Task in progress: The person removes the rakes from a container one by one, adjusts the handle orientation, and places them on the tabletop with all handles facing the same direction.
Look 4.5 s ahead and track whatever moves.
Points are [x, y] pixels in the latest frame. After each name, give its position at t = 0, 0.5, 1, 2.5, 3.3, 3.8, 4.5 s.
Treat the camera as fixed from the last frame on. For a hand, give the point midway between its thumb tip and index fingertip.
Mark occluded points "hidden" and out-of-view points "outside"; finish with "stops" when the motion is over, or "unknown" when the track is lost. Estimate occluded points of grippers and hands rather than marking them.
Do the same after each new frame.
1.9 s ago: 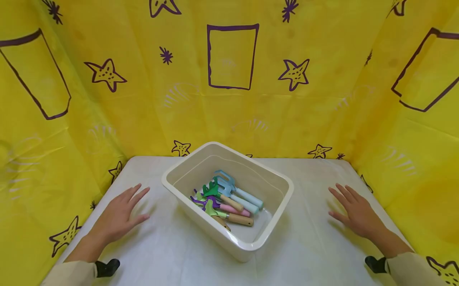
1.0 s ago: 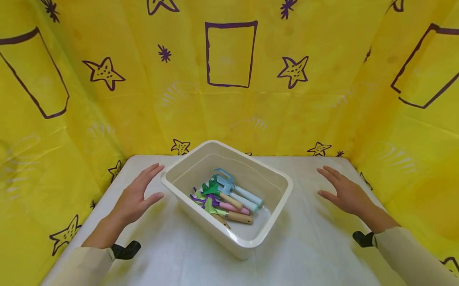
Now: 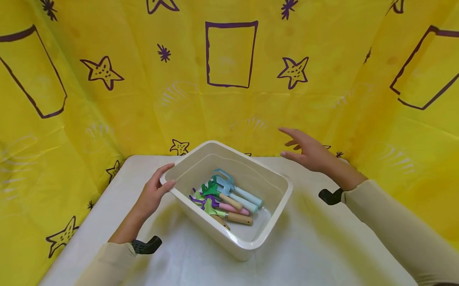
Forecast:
small dark green rake with wooden handle: [221, 195] [221, 195] [221, 195] [221, 196] [218, 187] [218, 169] [254, 140]
right hand: [279, 142] [251, 138] [224, 156] [211, 204] [213, 184] [218, 163] [264, 137]

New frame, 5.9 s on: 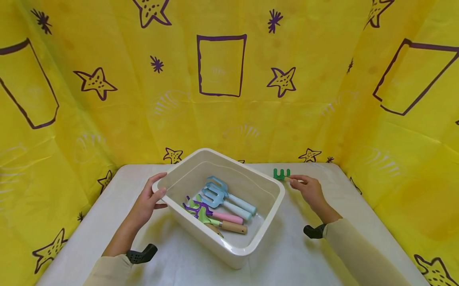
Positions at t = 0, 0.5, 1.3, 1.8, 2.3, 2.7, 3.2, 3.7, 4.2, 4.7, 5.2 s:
right hand: [290, 179] [291, 186] [288, 186] [291, 163] [281, 140] [262, 134] [232, 137] [212, 158] [202, 173] [209, 191] [215, 208]

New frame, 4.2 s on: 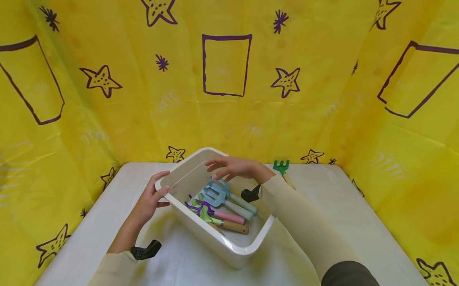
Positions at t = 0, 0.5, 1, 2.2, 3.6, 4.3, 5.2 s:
light blue rake with pale blue handle: [232, 197] [232, 197] [228, 196] [219, 190] [260, 153] [288, 167] [306, 185]
right hand: [205, 172] [212, 190] [217, 208] [211, 189] [266, 156] [294, 170] [310, 188]

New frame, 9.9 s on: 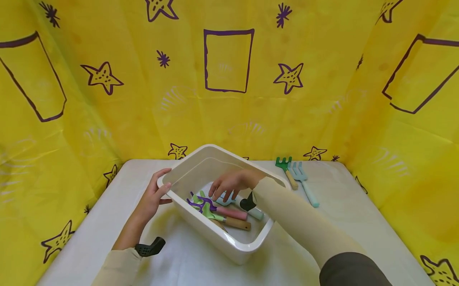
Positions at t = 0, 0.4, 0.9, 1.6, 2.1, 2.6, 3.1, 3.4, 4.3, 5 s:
purple rake with pink handle: [218, 209] [218, 209] [218, 209] [216, 200] [215, 201] [213, 193] [218, 171] [230, 155] [270, 153] [301, 171]
right hand: [208, 199] [211, 210] [211, 216] [212, 200] [217, 206] [213, 198] [222, 179] [233, 165] [274, 163] [303, 179]

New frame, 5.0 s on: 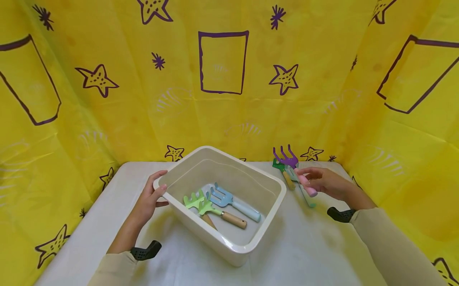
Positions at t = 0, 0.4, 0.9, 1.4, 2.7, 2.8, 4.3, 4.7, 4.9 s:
purple rake with pink handle: [297, 172] [311, 182] [323, 194] [326, 201] stops
right hand: [299, 179] [313, 189] [326, 202] [332, 211] [331, 212] [331, 212] [307, 168] [280, 154] [261, 149]

